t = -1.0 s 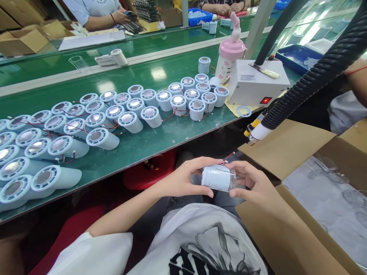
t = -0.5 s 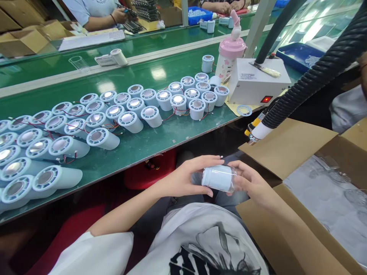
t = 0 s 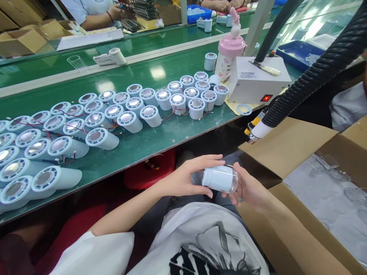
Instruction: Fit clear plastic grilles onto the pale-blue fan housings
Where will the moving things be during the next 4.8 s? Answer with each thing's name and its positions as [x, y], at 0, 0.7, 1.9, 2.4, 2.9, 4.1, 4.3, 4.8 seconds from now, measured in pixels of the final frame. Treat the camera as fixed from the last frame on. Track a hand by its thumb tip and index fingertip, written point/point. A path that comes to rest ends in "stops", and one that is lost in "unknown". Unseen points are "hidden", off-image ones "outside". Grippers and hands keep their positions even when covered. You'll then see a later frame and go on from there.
pale-blue fan housing: [218, 179] [221, 177] hidden [182, 66] stops
clear plastic grille: [226, 180] [226, 179] hidden [182, 68] stops
pale-blue fan housing: [102, 138] [102, 138] hidden [75, 142] [165, 174] [211, 173] [212, 172] [214, 176]
clear plastic grille: hidden hidden hidden hidden [224, 188] [224, 175] [223, 174] [223, 179]
right hand: [231, 161]/[222, 181] [229, 191]/[225, 168] unknown

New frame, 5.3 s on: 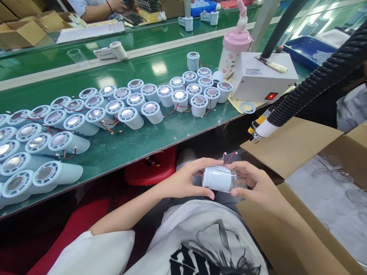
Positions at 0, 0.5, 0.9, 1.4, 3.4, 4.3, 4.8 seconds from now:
pale-blue fan housing: [217, 179] [218, 179] [218, 180] [219, 181] [137, 37] [176, 61] [176, 61]
clear plastic grille: [225, 180] [226, 181] [226, 181] [226, 183] [139, 38] [177, 63] [177, 63]
pale-blue fan housing: [131, 118] [131, 118] [131, 118] [131, 118] [131, 118] [143, 150] [205, 173]
left hand: [216, 203]/[225, 164] [216, 201]/[226, 164] [215, 202]/[226, 165] [215, 202]/[227, 169] [152, 59]/[145, 56] [133, 144]/[145, 141] [213, 172]/[215, 170]
right hand: [228, 190]/[226, 170] [231, 179]/[226, 170] [231, 166]/[226, 176] [228, 165]/[221, 190] unknown

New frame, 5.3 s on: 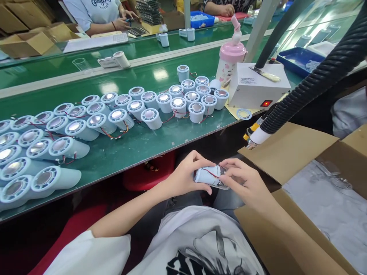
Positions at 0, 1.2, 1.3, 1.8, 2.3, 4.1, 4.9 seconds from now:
pale-blue fan housing: [208, 176] [216, 184] [217, 185] [217, 186] [217, 188] hidden [196, 66]
clear plastic grille: [220, 180] [224, 186] [225, 186] [225, 187] [225, 188] hidden [195, 68]
pale-blue fan housing: [151, 118] [151, 118] [151, 118] [151, 118] [151, 118] [151, 118] [158, 128]
left hand: [215, 196]/[216, 167] [213, 207]/[223, 167] [213, 206]/[223, 168] [212, 208]/[224, 170] [211, 210]/[224, 173] unknown
right hand: [222, 176]/[224, 187] [227, 195]/[224, 175] [228, 192]/[226, 175] [230, 177]/[224, 180] [228, 169]/[220, 193] unknown

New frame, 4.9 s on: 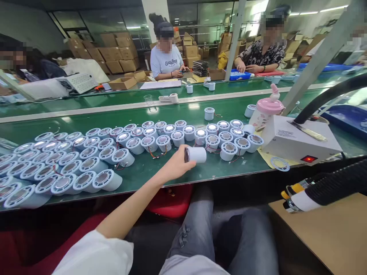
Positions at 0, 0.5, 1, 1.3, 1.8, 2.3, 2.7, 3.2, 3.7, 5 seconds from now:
pale-blue fan housing: [196, 155] [228, 233] [238, 222] [243, 223] [246, 231] [247, 234] [282, 214] [265, 225] [266, 242] [269, 229]
clear plastic grille: hidden [253, 220] [253, 232] [252, 230] [255, 238] [256, 240] [290, 225] [273, 235] [274, 252] [277, 238]
left hand: [197, 160]/[193, 151] [246, 211]/[241, 231] [242, 253]/[248, 214] [243, 248]/[248, 209] [244, 260]/[257, 216] [243, 261]/[257, 215] [283, 225]/[284, 200] [260, 246]/[271, 211] [254, 270]/[282, 229] [262, 251]/[278, 203]

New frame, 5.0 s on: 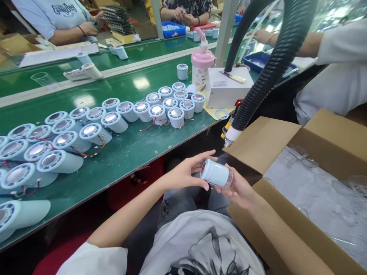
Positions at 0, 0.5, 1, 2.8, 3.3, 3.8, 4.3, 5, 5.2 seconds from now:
pale-blue fan housing: [215, 173] [219, 159] [213, 176] [129, 69] stops
clear plastic grille: [222, 176] [225, 162] [220, 178] [131, 72] stops
pale-blue fan housing: [114, 122] [114, 122] [114, 122] hidden [113, 134] [168, 175] [193, 176] [200, 177] [201, 180]
clear plastic grille: hidden hidden hidden hidden hidden [216, 183] [205, 179] [210, 178] [210, 180]
left hand: [211, 192]/[217, 151] [217, 173]/[223, 147] [214, 194]/[216, 162] [112, 102]/[103, 104] [128, 137]/[117, 129] [161, 162]/[170, 166] [202, 183]/[199, 169] [201, 191]/[201, 163] [201, 199]/[204, 163]
right hand: [222, 163]/[212, 176] [224, 154]/[215, 164] [229, 192]/[222, 169] unknown

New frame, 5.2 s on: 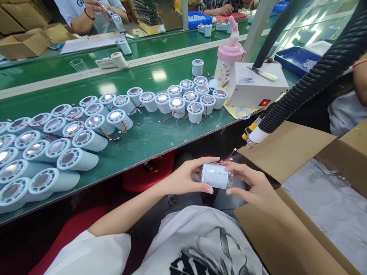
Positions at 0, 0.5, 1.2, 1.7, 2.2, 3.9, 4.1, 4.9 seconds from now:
pale-blue fan housing: [215, 176] [216, 179] [217, 180] [217, 182] [216, 179] [173, 69] stops
clear plastic grille: [224, 178] [225, 180] [226, 183] [225, 184] [223, 181] [173, 71] stops
pale-blue fan housing: [119, 120] [119, 120] [119, 120] [119, 120] [119, 120] hidden [116, 125] [176, 162]
left hand: [215, 195]/[220, 160] [214, 199]/[223, 163] [214, 202]/[224, 165] [211, 204]/[224, 170] [214, 191]/[218, 163] [140, 87]/[132, 89] [125, 116]/[112, 117] [177, 144]/[181, 157]
right hand: [227, 190]/[224, 172] [229, 187]/[225, 170] [231, 169]/[225, 176] [227, 167]/[222, 191] [226, 193]/[222, 174] unknown

